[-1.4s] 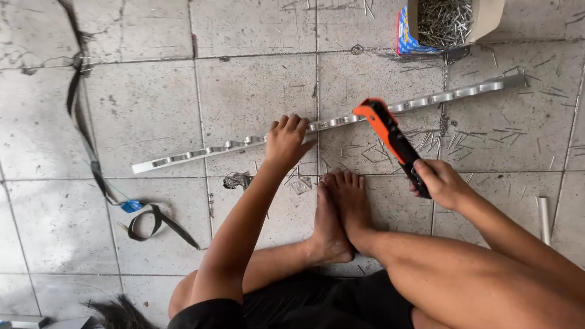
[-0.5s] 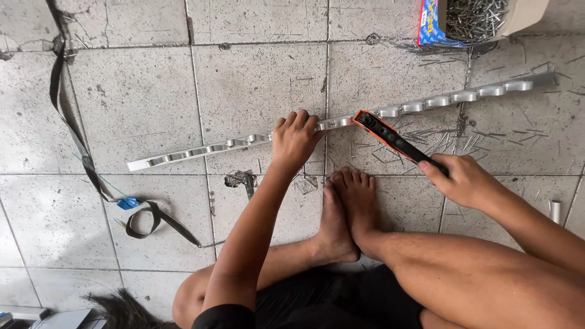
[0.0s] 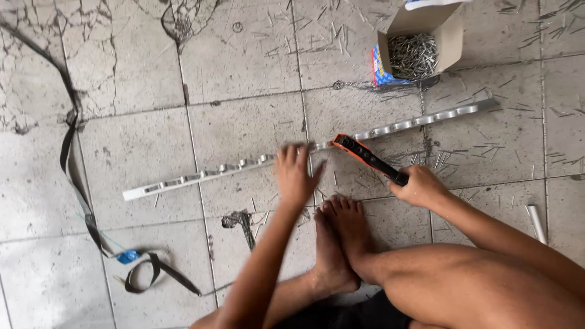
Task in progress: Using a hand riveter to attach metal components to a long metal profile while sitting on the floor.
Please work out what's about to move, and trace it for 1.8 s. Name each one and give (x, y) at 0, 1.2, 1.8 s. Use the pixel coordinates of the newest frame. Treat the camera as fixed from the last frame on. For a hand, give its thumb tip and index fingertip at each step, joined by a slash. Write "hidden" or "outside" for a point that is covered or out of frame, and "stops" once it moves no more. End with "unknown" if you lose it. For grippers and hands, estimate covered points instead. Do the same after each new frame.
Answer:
orange and black hand riveter: (367, 157) (373, 162) (370, 172)
left hand: (325, 160)/(314, 146) (334, 148)/(369, 152) (323, 145)/(359, 159)
right hand: (389, 185)/(405, 191) (398, 192)/(404, 186) (398, 209)/(407, 178)

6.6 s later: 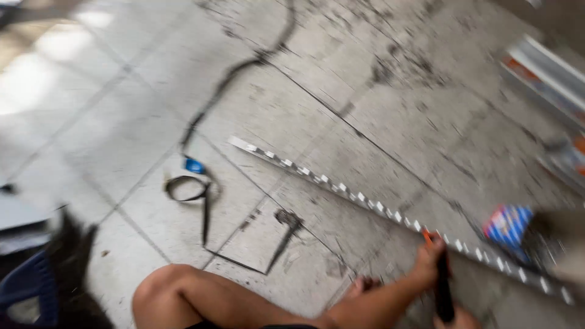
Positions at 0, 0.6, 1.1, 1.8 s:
orange and black hand riveter: (441, 272) (456, 289) (457, 288) (471, 301)
left hand: (442, 242)/(446, 252) (434, 241)/(458, 270) (437, 241)/(460, 270) (465, 252)/(464, 270)
right hand: outside/(450, 321) outside/(478, 317) outside/(477, 326) outside

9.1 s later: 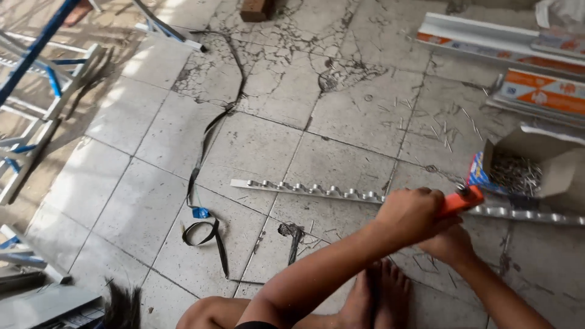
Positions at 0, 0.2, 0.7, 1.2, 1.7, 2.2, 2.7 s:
orange and black hand riveter: (439, 208) (441, 213) (436, 223) (422, 251) (438, 252) (435, 243) (433, 239)
long aluminium profile with wavy strip: (377, 197) (377, 197) (377, 197) (393, 214) (394, 212) stops
left hand: (451, 223)/(433, 208) (467, 225)/(437, 213) (434, 211)/(429, 208) (371, 218)/(366, 205) (372, 219)/(367, 204) stops
right hand: (409, 248)/(408, 237) (393, 258)/(393, 258) (425, 267)/(429, 275) (439, 277)/(443, 301) (459, 275)/(462, 302) (460, 268)/(468, 282) (439, 257)/(457, 279)

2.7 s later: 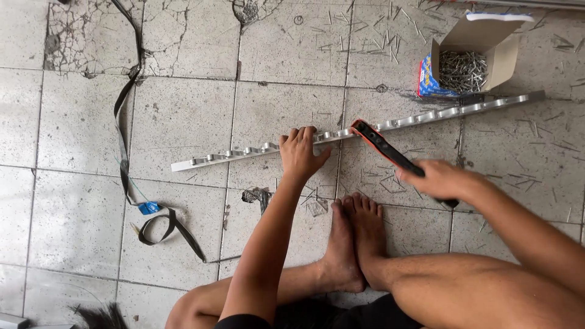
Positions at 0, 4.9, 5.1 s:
orange and black hand riveter: (389, 154) (376, 134) (394, 154)
left hand: (330, 148)/(313, 133) (341, 108)/(369, 119) (351, 113)/(374, 122)

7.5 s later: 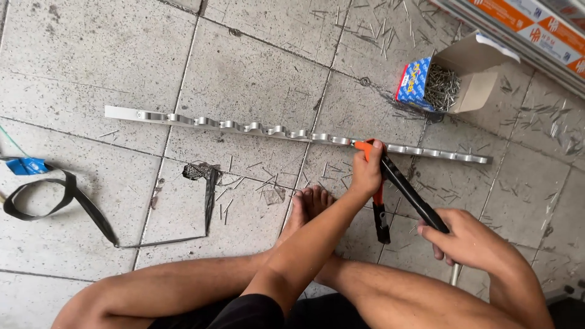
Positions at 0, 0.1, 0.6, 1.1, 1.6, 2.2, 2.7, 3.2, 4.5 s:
orange and black hand riveter: (391, 185) (394, 184) (391, 191) (357, 179) (400, 182) (421, 191) (412, 187) (401, 177) (403, 177)
long aluminium profile with wavy strip: (309, 136) (309, 136) (309, 136) (309, 136) (309, 136) (350, 140) (355, 140) (351, 139) (342, 138)
left hand: (378, 144)/(383, 162) (380, 145)/(386, 163) (440, 196)/(412, 184) (400, 197)/(401, 168) (446, 212)/(399, 183) (361, 143)/(361, 140) stops
right hand: (419, 231)/(427, 244) (421, 236)/(422, 244) (369, 234)/(367, 222) (345, 233)/(342, 224) (348, 204)/(346, 200) (422, 187)/(420, 203) (408, 186)/(412, 202) (396, 177)/(404, 188) (399, 182)/(407, 195)

